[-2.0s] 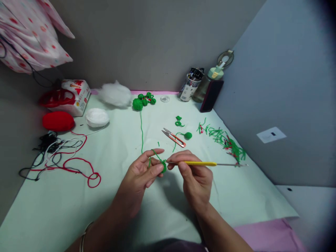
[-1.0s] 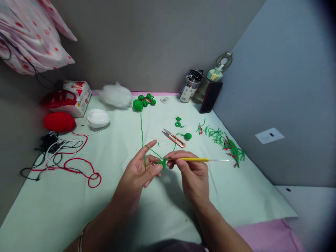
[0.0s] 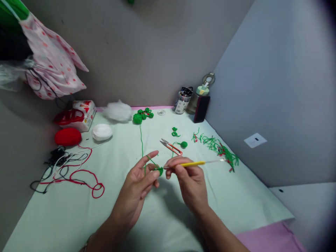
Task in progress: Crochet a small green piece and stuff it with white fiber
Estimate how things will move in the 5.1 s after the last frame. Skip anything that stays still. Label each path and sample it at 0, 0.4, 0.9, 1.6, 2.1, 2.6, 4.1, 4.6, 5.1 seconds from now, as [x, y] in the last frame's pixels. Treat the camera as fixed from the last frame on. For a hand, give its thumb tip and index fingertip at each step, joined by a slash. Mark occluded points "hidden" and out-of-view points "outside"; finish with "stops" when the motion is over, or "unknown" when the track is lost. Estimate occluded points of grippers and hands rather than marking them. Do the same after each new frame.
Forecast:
yellow-handled crochet hook: [192, 164] [203, 185] [187, 188] [185, 124] [192, 127] [181, 171] [188, 131] stops
small green crochet piece: [160, 171] [168, 181] [160, 142] [150, 144] [158, 146] [148, 143] [147, 142] [150, 142] [150, 144]
left hand: [163, 168]/[159, 153] [171, 175]/[160, 150] [167, 140]/[152, 117] [155, 141]/[152, 128] [158, 142]/[157, 130] [152, 142]/[145, 128] [150, 139]/[150, 126] [150, 138]/[147, 125] [150, 140]/[155, 129]
right hand: [174, 165]/[168, 168] [176, 178]/[168, 176] [169, 161]/[152, 148] [172, 129]/[164, 133] [181, 128]/[172, 134] [160, 152]/[149, 148] [171, 132]/[163, 135] [173, 129]/[166, 131] [171, 132]/[165, 135]

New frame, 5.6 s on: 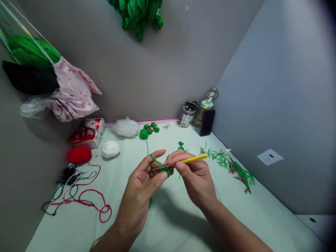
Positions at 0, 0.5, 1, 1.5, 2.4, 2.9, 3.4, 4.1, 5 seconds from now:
yellow-handled crochet hook: [192, 160] [194, 150] [204, 170] [205, 158] [202, 165] [199, 157] [201, 157] [198, 163] [196, 168]
small green crochet piece: [165, 172] [164, 168] [160, 169] [158, 167] [160, 170] [163, 169] [157, 166] [160, 168] [158, 165]
left hand: [167, 169]/[162, 151] [164, 166]/[160, 150] [162, 167]/[159, 153] [160, 162]/[156, 147] [162, 167]/[156, 149] [163, 165]/[161, 149] [159, 162]/[158, 151] [162, 165]/[159, 151] [161, 162]/[161, 153]
right hand: [177, 162]/[170, 164] [185, 151]/[177, 158] [181, 169]/[170, 167] [187, 160]/[177, 161] [181, 165]/[171, 165] [182, 159]/[172, 162] [182, 159]/[174, 159] [178, 163]/[168, 164] [175, 164]/[166, 162]

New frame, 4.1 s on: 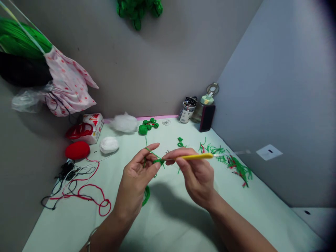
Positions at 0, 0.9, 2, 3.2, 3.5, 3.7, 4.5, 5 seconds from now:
yellow-handled crochet hook: [197, 157] [195, 162] [197, 173] [190, 146] [196, 152] [197, 158] [203, 157] [191, 176]
right hand: [177, 158]/[167, 159] [174, 158]/[165, 157] [176, 163]/[165, 161] [179, 148]/[171, 155] [180, 155]/[170, 159] [177, 159]/[167, 160] [182, 158]/[172, 157] [173, 164]/[162, 162]

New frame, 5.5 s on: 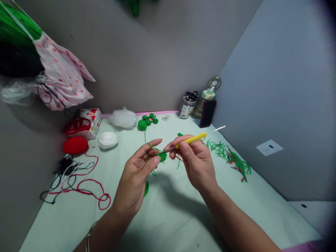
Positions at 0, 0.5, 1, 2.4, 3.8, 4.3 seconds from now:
yellow-handled crochet hook: [192, 140] [199, 149] [177, 187] [195, 141] [191, 150] [196, 143]
right hand: [181, 141]/[173, 146] [178, 152]/[168, 154] [167, 164]/[155, 163] [181, 143]/[171, 149] [172, 150]/[166, 150] [179, 146]/[169, 150]

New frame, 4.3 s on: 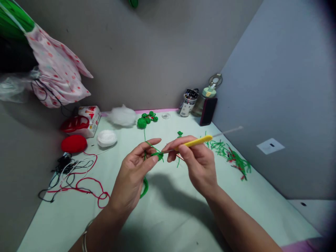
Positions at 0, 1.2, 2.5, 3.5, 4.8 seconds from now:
yellow-handled crochet hook: [197, 141] [207, 167] [193, 149] [206, 154] [189, 138]
right hand: [179, 144]/[169, 149] [176, 162]/[166, 158] [174, 149]/[168, 149] [180, 153]/[170, 150] [181, 138]/[175, 144]

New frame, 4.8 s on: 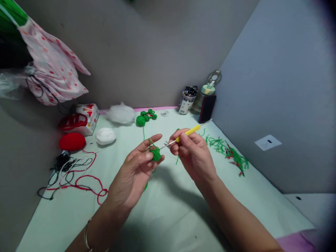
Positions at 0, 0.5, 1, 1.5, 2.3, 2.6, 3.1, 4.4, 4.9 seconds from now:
yellow-handled crochet hook: [188, 133] [189, 134] [196, 139] [199, 134] [197, 134] [196, 135] [195, 135] [193, 137] [200, 145]
left hand: [156, 152]/[159, 137] [160, 148]/[159, 136] [162, 149]/[160, 138] [162, 149]/[159, 139] [161, 151]/[159, 139] [163, 151]/[157, 133] [163, 151]/[155, 130] [159, 149]/[159, 134] [158, 150]/[155, 135]
right hand: [180, 134]/[174, 139] [179, 134]/[171, 139] [176, 140]/[168, 142] [184, 137]/[175, 141] [181, 138]/[173, 142] [179, 140]/[171, 144] [179, 138]/[171, 143] [175, 140]/[169, 141] [176, 148]/[167, 147]

